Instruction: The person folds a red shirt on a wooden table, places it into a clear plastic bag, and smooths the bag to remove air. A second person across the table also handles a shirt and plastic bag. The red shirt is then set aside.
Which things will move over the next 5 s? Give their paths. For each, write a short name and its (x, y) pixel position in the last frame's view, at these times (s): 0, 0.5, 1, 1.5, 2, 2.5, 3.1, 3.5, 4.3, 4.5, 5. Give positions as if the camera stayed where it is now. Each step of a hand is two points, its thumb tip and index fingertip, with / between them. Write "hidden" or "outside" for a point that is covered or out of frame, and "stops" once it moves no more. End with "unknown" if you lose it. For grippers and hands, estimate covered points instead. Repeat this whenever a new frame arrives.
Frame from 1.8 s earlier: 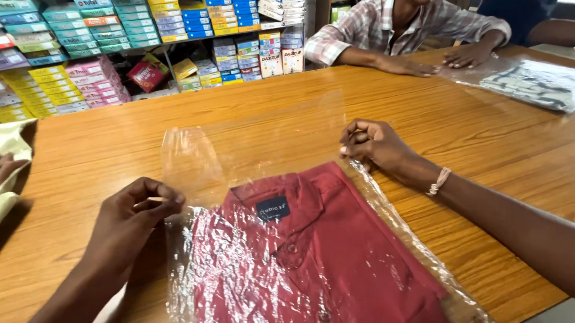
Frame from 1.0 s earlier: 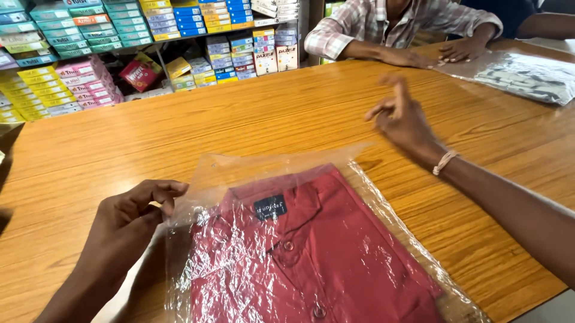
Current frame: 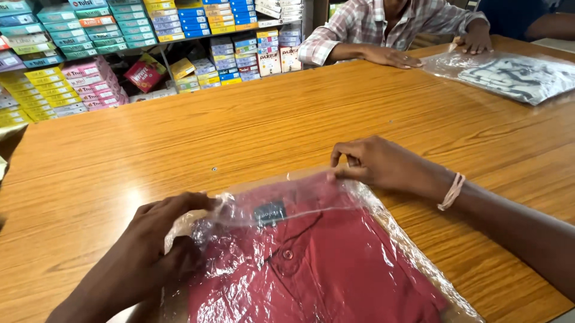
red shirt in clear plastic bag: (305, 265) (300, 270) (298, 279) (296, 279) (298, 288) (312, 288) (316, 287) (313, 281) (310, 274) (311, 269) (307, 259)
left hand: (187, 246)/(210, 210) (157, 219)/(165, 213) (169, 220)/(163, 205) (151, 208)/(140, 188) (160, 214)/(139, 191) (162, 215)/(154, 218) (155, 202)/(152, 204) (163, 222)/(157, 214) (159, 216)/(157, 218) (160, 208)/(158, 212) (169, 207)/(181, 200)
right hand: (332, 177)/(337, 167) (335, 171)/(343, 168) (329, 167)/(331, 162) (329, 198)/(314, 173) (331, 161)/(332, 163) (339, 166)/(339, 165) (342, 164)/(330, 161) (341, 166)/(334, 160) (380, 91)/(409, 50) (362, 106)/(399, 54) (369, 100)/(409, 52)

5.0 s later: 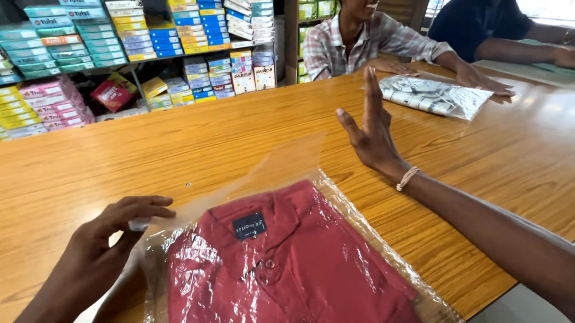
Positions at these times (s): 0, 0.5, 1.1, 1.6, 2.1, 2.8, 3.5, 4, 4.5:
red shirt in clear plastic bag: (286, 267) (289, 261) (289, 261) (287, 264) (288, 263) (289, 268) (286, 270) (282, 271) (285, 282)
left hand: (145, 222)/(158, 215) (141, 252)/(165, 243) (180, 251)/(195, 220) (169, 266)/(193, 222) (150, 259)/(173, 225) (162, 247)/(156, 225) (145, 231)/(142, 241) (149, 219)/(147, 234) (171, 246)/(154, 212)
right hand: (338, 114)/(371, 71) (339, 113)/(372, 68) (313, 147)/(358, 68) (315, 183)/(313, 105) (318, 178)/(297, 171) (317, 182)/(306, 166) (320, 178)/(306, 165) (314, 171)/(302, 164) (325, 199)/(309, 179)

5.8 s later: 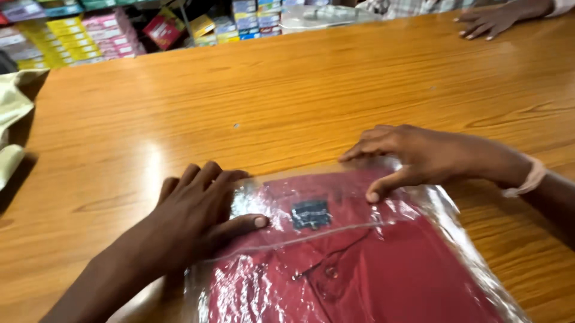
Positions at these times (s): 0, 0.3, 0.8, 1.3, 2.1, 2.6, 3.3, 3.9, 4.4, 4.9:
red shirt in clear plastic bag: (341, 269) (341, 279) (329, 258) (328, 155) (279, 143) (274, 160) (290, 187) (292, 186) (278, 191) (296, 203)
left hand: (257, 223)/(247, 176) (253, 244)/(213, 216) (251, 243)/(228, 212) (211, 220)/(212, 221) (210, 236)/(247, 202) (292, 288)/(300, 203) (342, 319)/(376, 266) (336, 303)/(373, 267) outside/(381, 275) (222, 229)/(235, 186)
right hand: (369, 203)/(346, 161) (379, 226)/(389, 196) (409, 242)/(373, 215) (416, 152)/(423, 139) (347, 206)/(334, 187) (355, 215)/(325, 151) (361, 154)/(341, 117) (360, 156)/(341, 122) (345, 169)/(331, 123) unknown

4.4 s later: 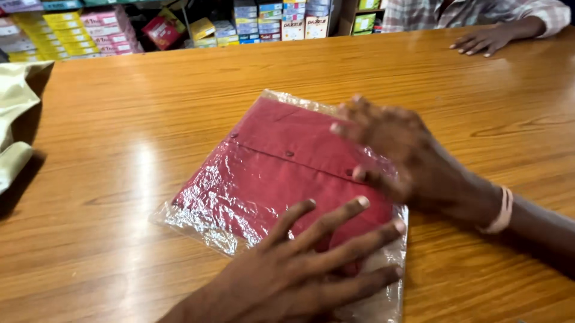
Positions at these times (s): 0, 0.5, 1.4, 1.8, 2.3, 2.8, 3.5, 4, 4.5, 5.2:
red shirt in clear plastic bag: (292, 184) (306, 198) (318, 182) (334, 199) (357, 219) (364, 236) (364, 244) (369, 245) (373, 241) (379, 249)
left hand: (356, 320)/(394, 266) (233, 221)/(246, 180) (270, 224)/(280, 170) (311, 249)/(303, 221) (330, 296)/(355, 269) (317, 251)/(268, 252) (262, 201)/(250, 178) (263, 207)/(257, 190) (243, 225)/(270, 199) (243, 229)/(264, 206)

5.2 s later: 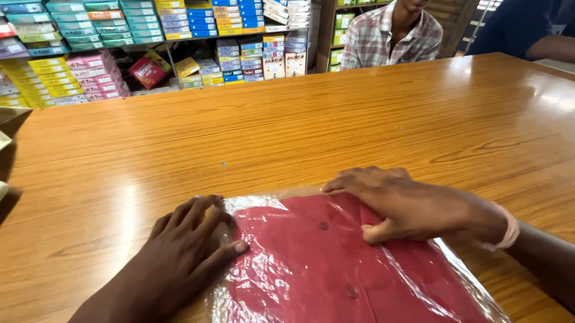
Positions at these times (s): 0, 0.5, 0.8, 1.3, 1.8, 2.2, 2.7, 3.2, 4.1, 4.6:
red shirt in clear plastic bag: (352, 276) (358, 276) (370, 262) (368, 256) (368, 253) (364, 253) (367, 253) (354, 238) (336, 263) (345, 267)
left hand: (218, 267)/(239, 242) (223, 258)/(252, 239) (216, 263)/(246, 241) (239, 258)/(226, 221) (236, 256)/(230, 223) (235, 262)/(220, 211) (234, 263)/(221, 222) (238, 263)/(224, 223) (317, 320)/(302, 239) outside/(305, 244)
right hand: (361, 231)/(330, 187) (348, 210)/(327, 182) (359, 191)/(342, 162) (363, 171)/(365, 142) (357, 178)/(359, 165) (368, 156)/(375, 140) (362, 205)/(358, 168) (370, 159)/(362, 150) (357, 239)/(339, 206) (361, 196)/(363, 181)

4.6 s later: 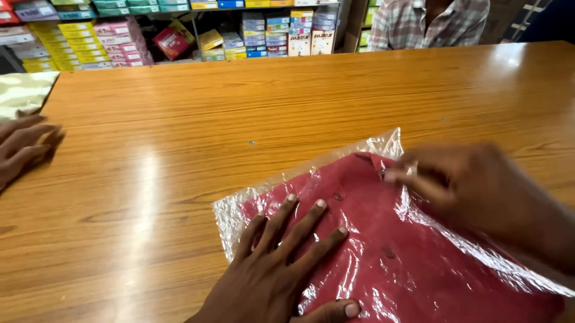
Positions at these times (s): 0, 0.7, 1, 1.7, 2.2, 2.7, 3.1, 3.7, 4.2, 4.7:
red shirt in clear plastic bag: (377, 256) (381, 255) (381, 260) (379, 251) (375, 251) (371, 249) (363, 247) (354, 248) (365, 245) (366, 250)
left hand: (348, 312)/(336, 228) (350, 315)/(335, 226) (344, 321)/(334, 234) (250, 211)/(246, 179) (217, 182)/(208, 187) (221, 184)/(215, 182) (210, 180)/(209, 182) (219, 183)/(204, 186) (290, 220)/(278, 170) (299, 244)/(298, 190)
right hand: (400, 180)/(402, 163) (431, 168)/(403, 151) (402, 177)/(372, 164) (397, 135)/(399, 134) (405, 136)/(406, 119) (397, 137)/(401, 124) (400, 133)/(402, 124) (388, 142)/(393, 146) (361, 184)/(351, 147) (360, 195)/(343, 154)

